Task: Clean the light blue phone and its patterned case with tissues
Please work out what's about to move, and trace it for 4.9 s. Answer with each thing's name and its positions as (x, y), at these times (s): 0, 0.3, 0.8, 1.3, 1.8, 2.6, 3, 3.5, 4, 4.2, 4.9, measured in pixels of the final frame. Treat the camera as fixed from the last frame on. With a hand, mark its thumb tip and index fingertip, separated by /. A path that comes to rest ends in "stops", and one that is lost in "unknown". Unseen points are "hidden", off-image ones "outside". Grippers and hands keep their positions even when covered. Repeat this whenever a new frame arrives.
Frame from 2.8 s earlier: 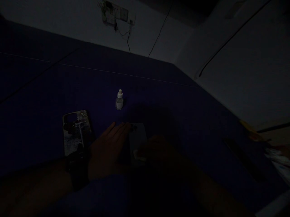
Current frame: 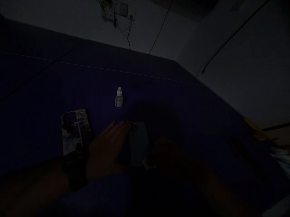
folded white tissue: (147, 164) (141, 159) (145, 164) (149, 163) (151, 159) (142, 151) (145, 150) (148, 136) (144, 135) (141, 141) (137, 142)
left hand: (134, 167)/(132, 126) (133, 165)/(133, 126) (134, 167)/(133, 126) (134, 167)/(133, 126) (134, 167)/(134, 126) (135, 167)/(133, 126) (134, 167)/(134, 126) (135, 167)/(133, 127) (134, 166)/(133, 127) (133, 166)/(134, 127) (132, 175)/(132, 126)
right hand: (154, 164)/(147, 165) (153, 161)/(143, 161) (153, 167)/(144, 166) (156, 165)/(148, 165) (157, 161)/(149, 160) (153, 152)/(141, 151) (153, 150)/(143, 150) (155, 138)/(144, 136) (152, 138)/(142, 135) (150, 143)/(138, 142) (149, 143)/(136, 142)

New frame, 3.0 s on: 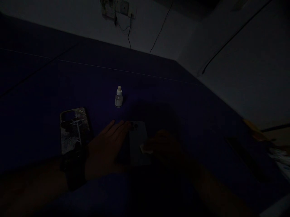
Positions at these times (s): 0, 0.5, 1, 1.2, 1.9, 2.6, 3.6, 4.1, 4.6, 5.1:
light blue phone: (139, 143) (139, 143) (139, 143) (140, 144) (138, 148) stops
folded white tissue: (145, 149) (147, 135) (143, 135) (140, 140) (137, 141) (138, 130) (142, 131) (136, 145) (132, 141) (135, 150)
left hand: (133, 166)/(134, 125) (134, 166)/(133, 126) (133, 166)/(133, 126) (132, 166)/(133, 126) (131, 174)/(132, 125) stops
right hand: (153, 149)/(142, 150) (155, 138)/(143, 135) (152, 138)/(141, 135) (149, 142)/(137, 141) (148, 142)/(136, 141) (144, 138)/(135, 127) (149, 136)/(139, 128) (142, 148)/(132, 143) (141, 146)/(129, 139) (143, 153)/(132, 150)

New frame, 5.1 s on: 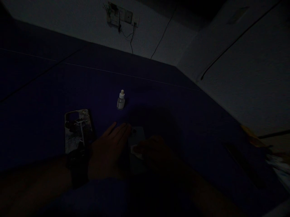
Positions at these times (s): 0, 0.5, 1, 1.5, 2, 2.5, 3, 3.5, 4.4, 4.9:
folded white tissue: (135, 152) (132, 156) (138, 155) (137, 165) (134, 169) (139, 175) (144, 167) (142, 169) (143, 163) (142, 164)
right hand: (143, 155)/(132, 151) (143, 160)/(131, 155) (145, 158)/(134, 156) (148, 168)/(136, 166) (145, 174)/(134, 170) (147, 179)/(137, 178) (155, 171)/(143, 170) (152, 172)/(142, 170) (148, 171)/(141, 166) (147, 172)/(141, 167)

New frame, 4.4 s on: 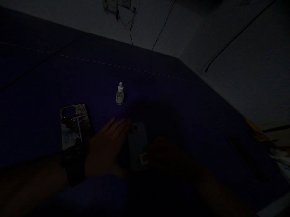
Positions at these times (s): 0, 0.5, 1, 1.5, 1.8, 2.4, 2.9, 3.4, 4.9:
folded white tissue: (144, 159) (143, 160) (148, 169) (144, 156) (144, 163) (142, 145) (142, 155) (144, 137) (142, 135)
right hand: (149, 167)/(142, 162) (148, 168)/(141, 163) (151, 175)/(144, 171) (148, 164)/(142, 161) (148, 169)/(142, 164) (146, 150)/(138, 147) (147, 158)/(139, 156) (147, 140)/(140, 137) (147, 137)/(137, 136)

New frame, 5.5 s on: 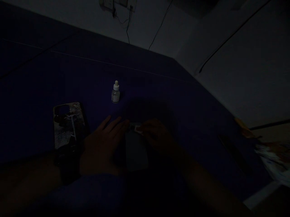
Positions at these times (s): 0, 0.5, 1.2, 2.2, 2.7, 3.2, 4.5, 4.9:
folded white tissue: (139, 130) (128, 143) (129, 144) (132, 143) (131, 152) (131, 144) (132, 159) (131, 169)
right hand: (143, 131)/(135, 130) (136, 146)/(124, 144) (138, 147)/(125, 145) (141, 146)/(130, 144) (139, 155)/(128, 153) (139, 148)/(129, 147) (140, 164)/(129, 161) (139, 175)/(129, 172)

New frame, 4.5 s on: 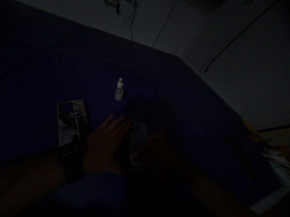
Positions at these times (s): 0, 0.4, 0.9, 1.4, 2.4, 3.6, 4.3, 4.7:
folded white tissue: (135, 159) (135, 169) (143, 165) (154, 140) (152, 149) (151, 145) (152, 154) (152, 144)
left hand: (133, 169)/(135, 123) (132, 172)/(134, 124) (131, 173)/(136, 124) (128, 154)/(132, 133) stops
right hand: (143, 164)/(132, 161) (142, 175)/(132, 172) (148, 172)/(139, 167) (158, 144)/(150, 140) (155, 155)/(148, 150) (151, 149)/(147, 148) (153, 160)/(148, 157) (151, 148)/(148, 148)

